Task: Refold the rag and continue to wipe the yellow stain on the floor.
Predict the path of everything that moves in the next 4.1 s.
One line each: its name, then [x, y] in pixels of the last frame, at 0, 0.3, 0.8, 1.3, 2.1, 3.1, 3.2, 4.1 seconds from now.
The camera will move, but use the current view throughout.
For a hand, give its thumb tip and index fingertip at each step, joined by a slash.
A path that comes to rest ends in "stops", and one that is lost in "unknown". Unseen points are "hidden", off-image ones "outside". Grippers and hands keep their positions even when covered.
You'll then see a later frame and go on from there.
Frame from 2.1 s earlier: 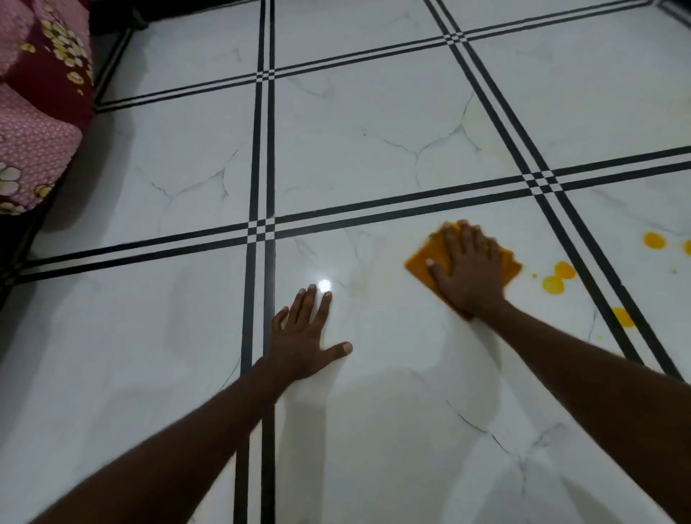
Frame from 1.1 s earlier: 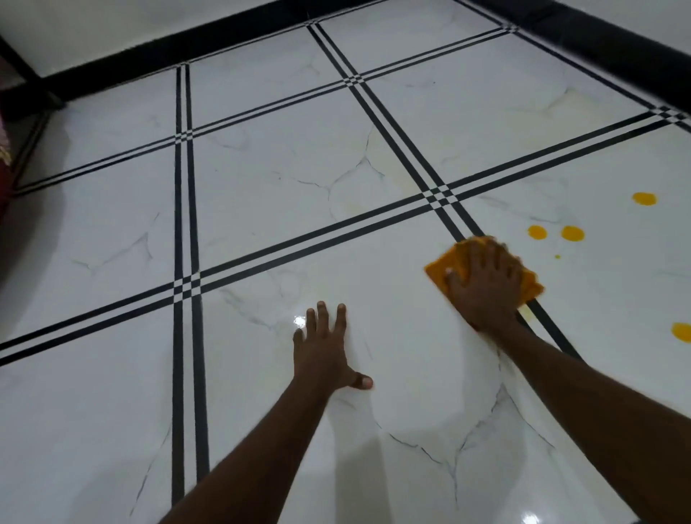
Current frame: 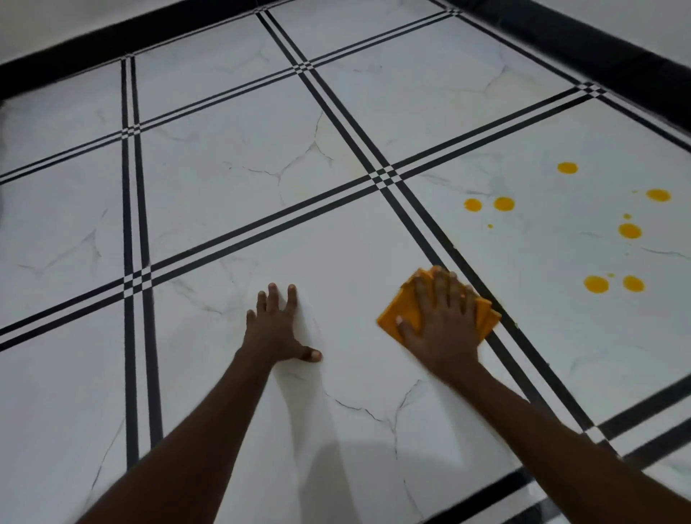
orange rag: [435, 314] [458, 281] [485, 296] [469, 311] [434, 280] [489, 310] [468, 338] [519, 289]
left hand: [321, 356]/[287, 281] [395, 372]/[360, 293] [380, 394]/[355, 304] [381, 391]/[358, 303] [389, 374]/[359, 290] [389, 368]/[364, 286] [389, 368]/[364, 286] [389, 369]/[364, 297]
right hand: [404, 317]/[426, 277] [426, 282]/[446, 249] [455, 287]/[481, 257] [433, 304]/[468, 273] [410, 280]/[426, 247] [457, 297]/[494, 270] [435, 331]/[467, 293] [557, 262]/[560, 284]

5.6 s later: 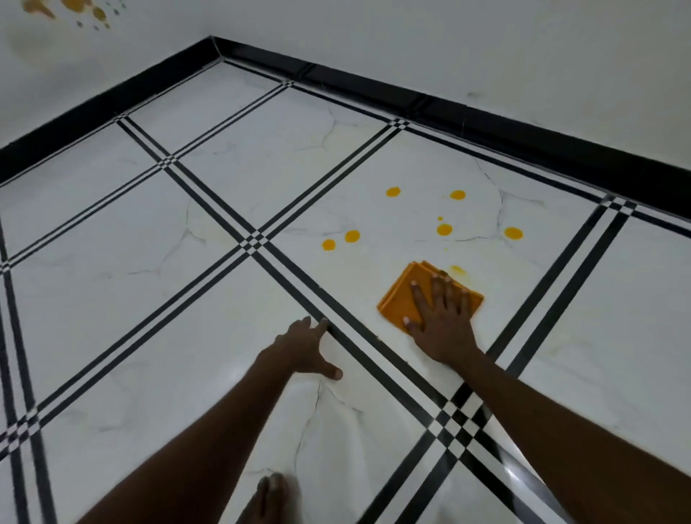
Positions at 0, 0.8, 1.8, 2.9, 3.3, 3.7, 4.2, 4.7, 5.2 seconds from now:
orange rag: [428, 301] [421, 260] [429, 226] [366, 257] [351, 237] [363, 216] [414, 199] [434, 196] [470, 198]
left hand: [341, 373]/[323, 315] [349, 318]/[328, 259] [314, 299]/[297, 244] [291, 303]/[286, 248] [302, 295]/[287, 239] [301, 294]/[287, 238] [351, 266]/[325, 218] stops
right hand: [409, 318]/[421, 288] [401, 275]/[420, 250] [409, 239]/[425, 221] [340, 265]/[363, 236] [324, 246]/[338, 217] [337, 220]/[353, 200] [389, 199]/[411, 187] [407, 198]/[430, 184] [444, 195]/[469, 183]

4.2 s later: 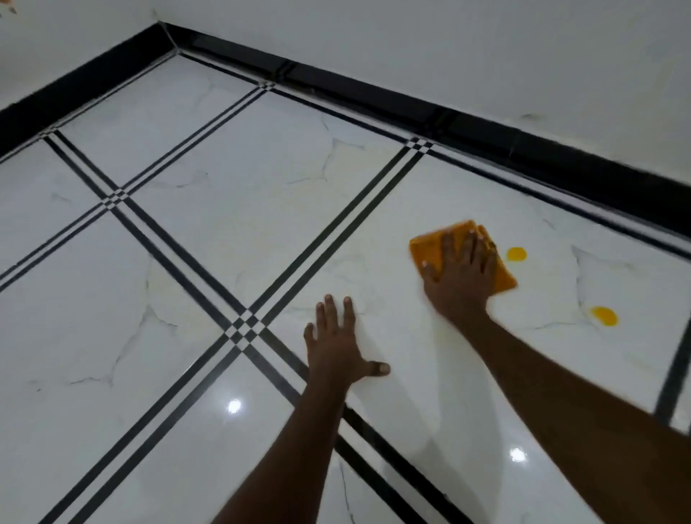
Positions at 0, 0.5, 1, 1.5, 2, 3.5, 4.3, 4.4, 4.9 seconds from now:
orange rag: [461, 261] [485, 254] [536, 258] [560, 279] [555, 279] [464, 291] [395, 307] [418, 284] [438, 319]
left hand: [389, 366]/[344, 295] [389, 363]/[347, 291] [389, 362]/[347, 290] [458, 386]/[425, 301] [451, 384]/[425, 301] [376, 401]/[346, 319] [346, 399]/[294, 329] [346, 399]/[294, 328] [342, 400]/[289, 335]
right hand: [430, 264]/[453, 241] [451, 257]/[475, 235] [503, 256]/[528, 235] [527, 278]/[552, 253] [527, 275]/[556, 251] [434, 303]/[455, 273] [364, 326]/[380, 283] [387, 294]/[409, 262] [402, 324]/[432, 290]

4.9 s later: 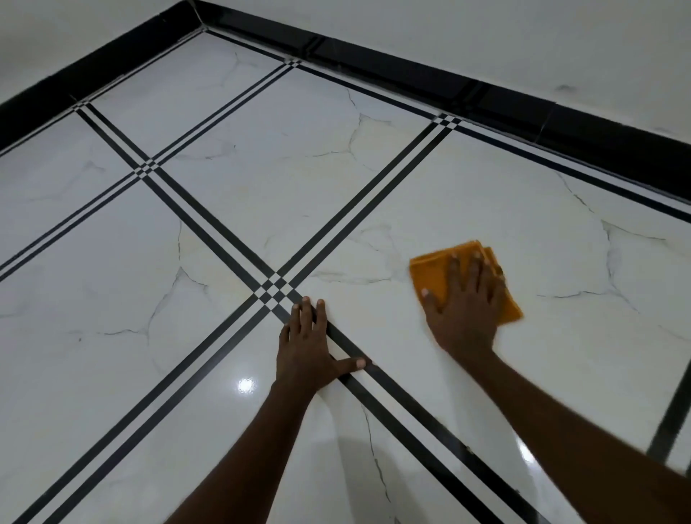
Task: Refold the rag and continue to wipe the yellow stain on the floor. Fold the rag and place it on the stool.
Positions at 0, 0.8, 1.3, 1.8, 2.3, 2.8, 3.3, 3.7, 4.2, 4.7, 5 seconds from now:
orange rag: [463, 286] [395, 186] hidden hidden hidden hidden hidden hidden hidden hidden hidden
left hand: [368, 357]/[317, 296] [331, 273]/[316, 268] unknown
right hand: [427, 290]/[458, 259] [407, 159]/[402, 174] unknown

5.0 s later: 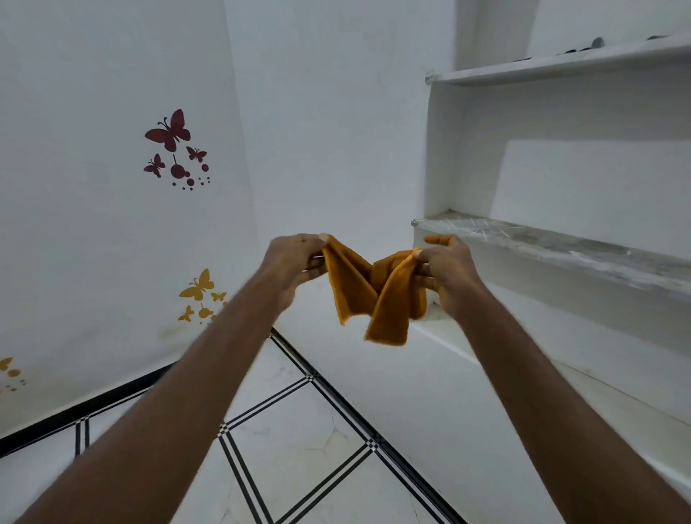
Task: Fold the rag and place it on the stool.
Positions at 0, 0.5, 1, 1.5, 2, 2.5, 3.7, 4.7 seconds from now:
orange rag: [378, 290] [349, 268] [342, 272] [339, 262] [354, 245] [360, 233] [407, 330] outside
left hand: [327, 240]/[330, 244] [256, 212]/[264, 204] [257, 198]/[253, 186] [253, 186]/[245, 173] [252, 180]/[246, 170] [246, 171]/[242, 160] [430, 277]/[414, 280] [645, 443]/[615, 451]
right hand: [422, 258]/[421, 243] [445, 224]/[438, 225] [420, 241]/[427, 245] [421, 226]/[425, 227] [457, 193]/[455, 193] [472, 185]/[480, 176] [437, 261]/[418, 273] outside

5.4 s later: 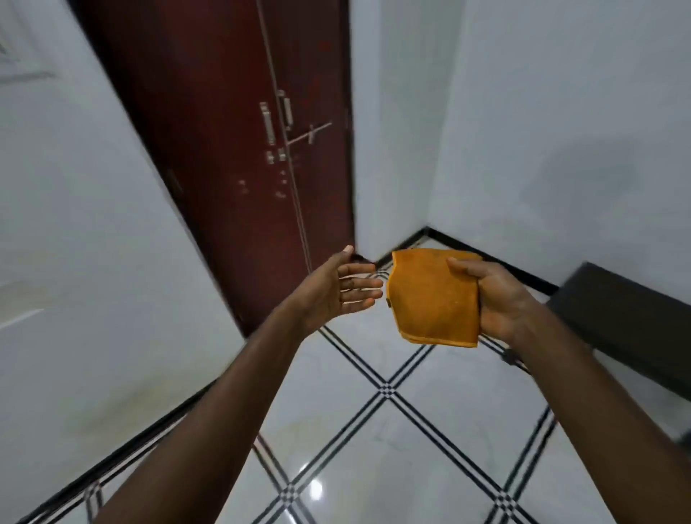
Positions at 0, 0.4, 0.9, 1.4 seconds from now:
orange rag: [435, 297] [610, 276] [687, 277] [660, 294]
left hand: [353, 250]/[371, 274] [549, 219]/[555, 242] [636, 225]/[637, 242] [622, 266]/[619, 278]
right hand: [447, 261]/[435, 260] [628, 247]/[619, 253] outside [675, 281]/[674, 294]

